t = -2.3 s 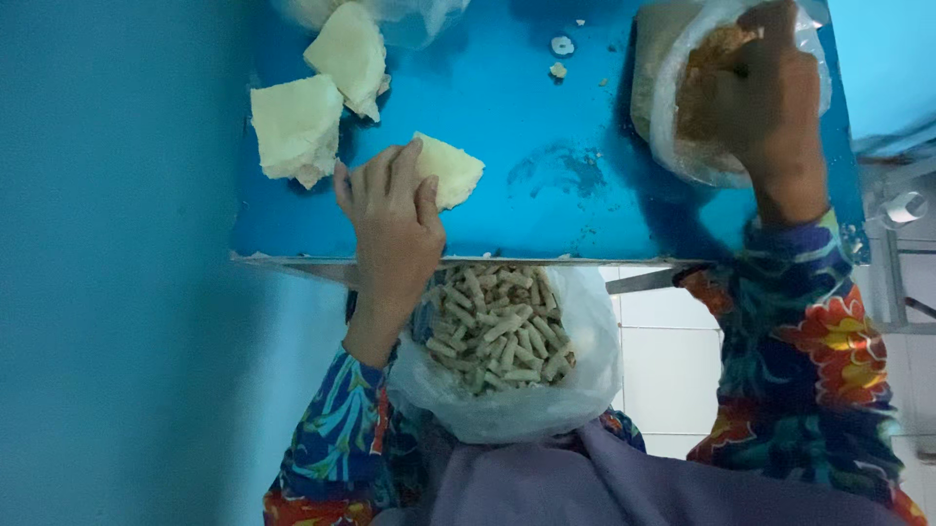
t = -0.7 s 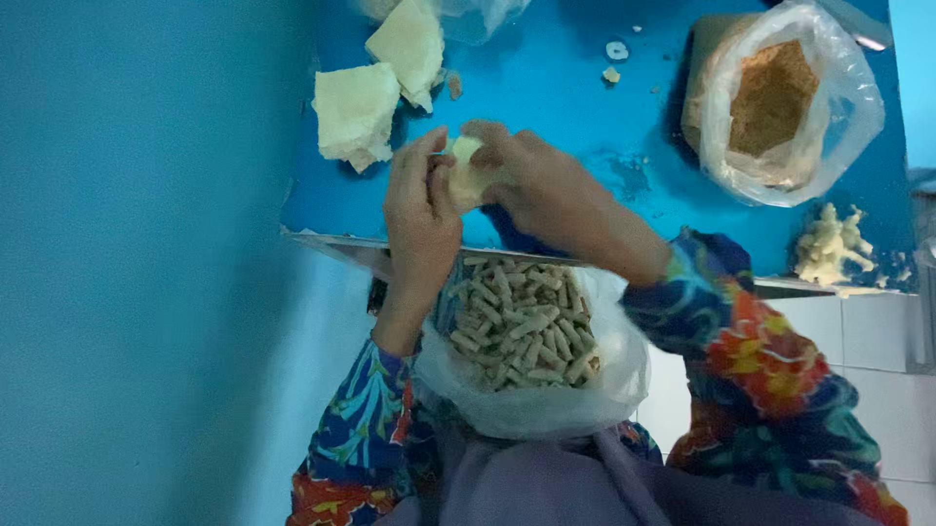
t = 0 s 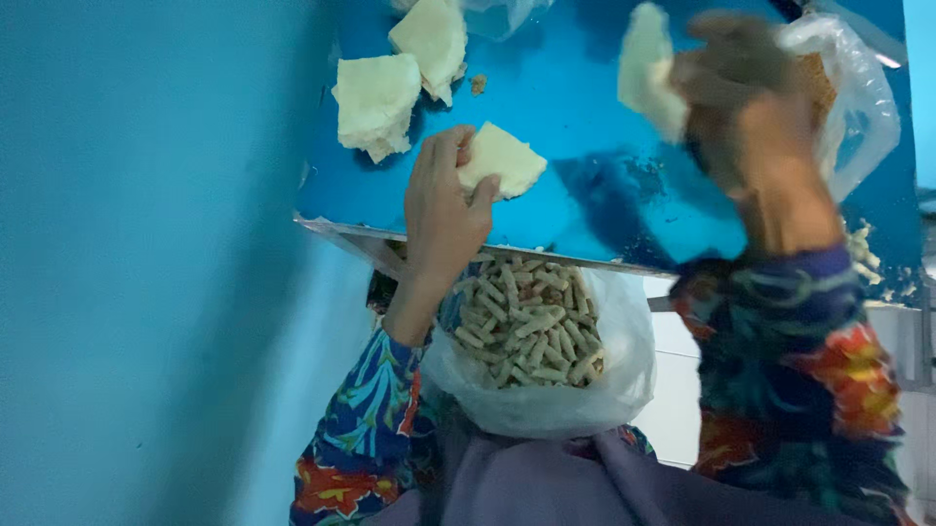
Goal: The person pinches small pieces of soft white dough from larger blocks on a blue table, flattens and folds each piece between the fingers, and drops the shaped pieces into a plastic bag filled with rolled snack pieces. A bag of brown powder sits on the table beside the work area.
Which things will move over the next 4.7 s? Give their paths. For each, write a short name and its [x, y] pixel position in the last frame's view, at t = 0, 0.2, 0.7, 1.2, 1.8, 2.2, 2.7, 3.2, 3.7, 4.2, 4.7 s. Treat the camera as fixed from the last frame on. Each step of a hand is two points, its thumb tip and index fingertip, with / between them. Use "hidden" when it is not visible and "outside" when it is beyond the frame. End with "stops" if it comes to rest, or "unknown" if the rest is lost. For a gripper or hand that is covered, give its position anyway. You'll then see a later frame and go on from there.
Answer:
thin pale dough wrapper: [649, 70] [604, 202] [633, 223] [619, 233] [615, 233] [607, 235] [744, 115] [629, 218] stops
left hand: [496, 178]/[474, 132] [502, 173]/[492, 138] [626, 207]/[616, 173] [623, 211]/[615, 187] [615, 237]/[606, 209] [605, 225]/[585, 196] [498, 154]/[492, 128] [583, 249]/[584, 240] [594, 256]/[598, 241] [584, 257]/[598, 240] [582, 253]/[595, 237]
right hand: [680, 81]/[690, 36] [637, 201]/[635, 186] [658, 199]/[659, 161] [649, 234]/[662, 180] [645, 237]/[662, 191] [650, 227]/[658, 185] [739, 159]/[796, 106] [902, 263]/[882, 235] [931, 316]/[885, 286] [756, 228]/[729, 212] [668, 198]/[649, 169]

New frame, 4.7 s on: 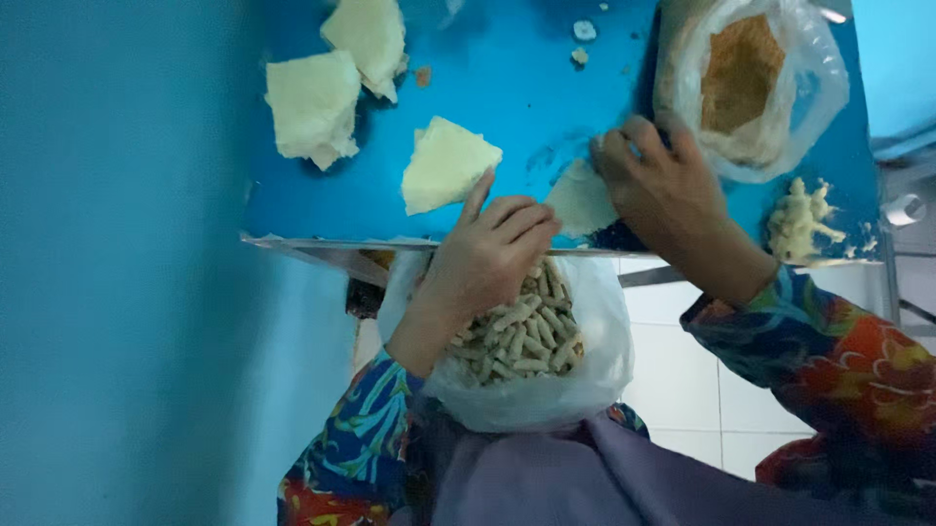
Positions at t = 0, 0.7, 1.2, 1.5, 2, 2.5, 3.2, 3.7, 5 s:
thin pale dough wrapper: [584, 200] [584, 200] [584, 200] [584, 200] [597, 200] [599, 195] [597, 187] [591, 181] [587, 171]
left hand: [543, 243]/[553, 225] [555, 227]/[542, 225] [553, 237]/[552, 213] [554, 233]/[555, 218] [553, 223]/[569, 213] [568, 235]/[590, 217] [577, 193]/[591, 174] [576, 190]/[577, 185] [552, 177]/[518, 119]
right hand: [623, 178]/[600, 150] [712, 108]/[743, 57] [741, 68]/[787, 27] [589, 210]/[591, 186] [644, 200]/[646, 150] [656, 198]/[643, 134] [611, 194]/[592, 117] [614, 192]/[607, 135] [635, 187]/[612, 112]

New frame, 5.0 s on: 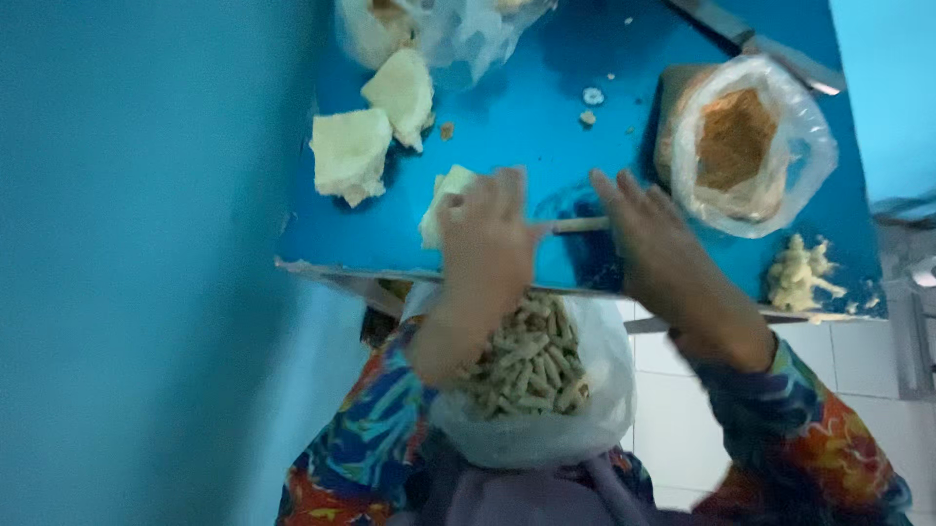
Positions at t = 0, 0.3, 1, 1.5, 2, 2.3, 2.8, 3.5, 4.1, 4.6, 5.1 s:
thin pale dough wrapper: hidden hidden [493, 220] [596, 268] [614, 257] [589, 266] stops
left hand: [544, 229]/[514, 178] [444, 228]/[428, 211] [479, 218]/[479, 208] [555, 293]/[554, 262] [600, 250]/[591, 242] [583, 210]/[584, 176] [573, 303]/[567, 280] [556, 298]/[557, 283] [555, 297]/[553, 282] [563, 297]/[560, 288] [554, 294]/[563, 286]
right hand: [620, 243]/[596, 176] [610, 271]/[567, 193] [541, 211]/[572, 116] [585, 311]/[618, 214] [613, 262]/[647, 167] [662, 250]/[706, 163] [906, 356]/[863, 309] [619, 267]/[571, 238] [616, 271]/[577, 245] [765, 165]/[771, 137] [709, 169]/[727, 115]

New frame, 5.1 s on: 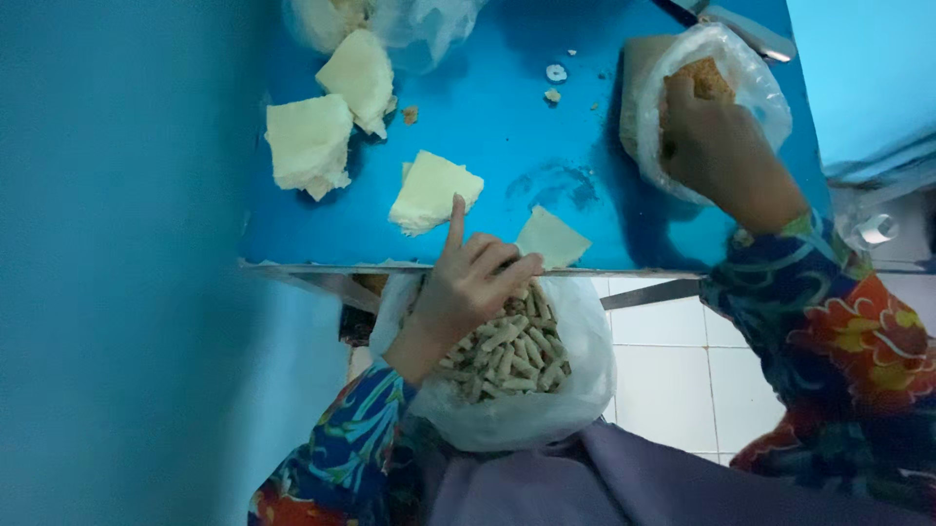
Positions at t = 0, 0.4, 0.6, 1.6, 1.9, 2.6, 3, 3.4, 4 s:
small stack of pale dough wrappers: [434, 191] [434, 191] [434, 191] [434, 191] [434, 191] [434, 191] [434, 191] [434, 191] [453, 182]
thin pale dough wrapper: [550, 240] [550, 240] [550, 240] [552, 239] [555, 237] [559, 230] [557, 222] [554, 217] hidden
left hand: [529, 270]/[536, 262] [531, 269]/[532, 262] [535, 269]/[527, 262] [547, 275]/[542, 266] [542, 256]/[547, 248] [546, 237]/[546, 238] [534, 232]/[535, 241] [538, 251]/[535, 229] [447, 200]/[425, 189]
right hand: [664, 144]/[676, 92] [642, 162]/[657, 119] [540, 250]/[545, 230] [582, 255]/[576, 205] [572, 269]/[563, 214] [576, 241]/[564, 193] [573, 241]/[560, 193] [582, 238]/[559, 207] [536, 262]/[506, 190]

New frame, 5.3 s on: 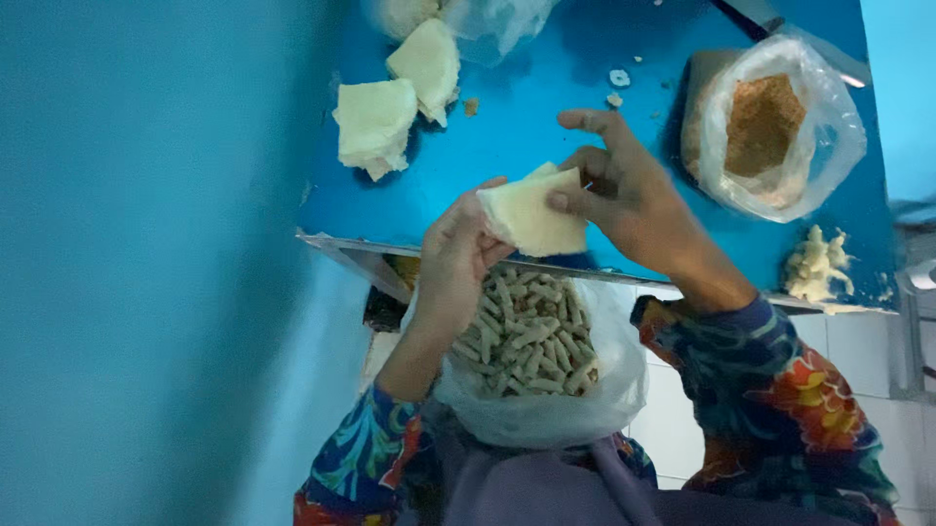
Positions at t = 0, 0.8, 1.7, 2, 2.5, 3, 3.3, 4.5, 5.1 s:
small stack of pale dough wrappers: [535, 212] [536, 210] [484, 199] stops
thin pale dough wrapper: hidden [559, 221] [608, 232] [625, 241] stops
left hand: [469, 204]/[501, 187] [543, 214]/[525, 180] [563, 237]/[574, 210] [584, 272]/[588, 261] [588, 281]/[597, 260] [578, 271]/[595, 255] [576, 274]/[594, 259] [595, 258]/[593, 234] [597, 257]/[598, 248]
right hand: [553, 198]/[566, 120] [573, 223]/[590, 169] [623, 259]/[644, 185] [884, 288]/[849, 246] [922, 327]/[883, 290] [667, 228]/[622, 206] [642, 229]/[623, 200] [774, 121]/[807, 67] [652, 258]/[645, 206]

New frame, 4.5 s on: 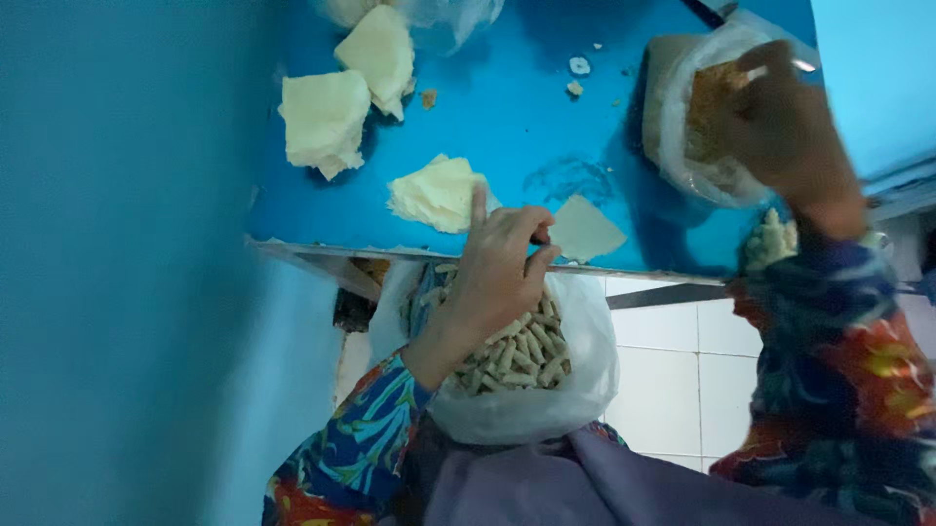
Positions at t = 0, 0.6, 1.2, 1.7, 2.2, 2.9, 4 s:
small stack of pale dough wrappers: [439, 193] [439, 193] [439, 193] [439, 193] [439, 193] [439, 193] [461, 191]
thin pale dough wrapper: [585, 231] [581, 230] [586, 230] [584, 218] [587, 215] [585, 208] [564, 282]
left hand: [552, 249]/[549, 226] [554, 248]/[554, 238] [567, 257]/[575, 243] [571, 234]/[575, 232] [570, 236]/[570, 241] [566, 228]/[573, 224] [423, 201]/[422, 175]
right hand: [715, 109]/[742, 56] [606, 247]/[597, 196] [629, 235]/[621, 172] [597, 251]/[594, 181] [614, 248]/[607, 191] [601, 224]/[601, 175] [597, 251]/[558, 172]

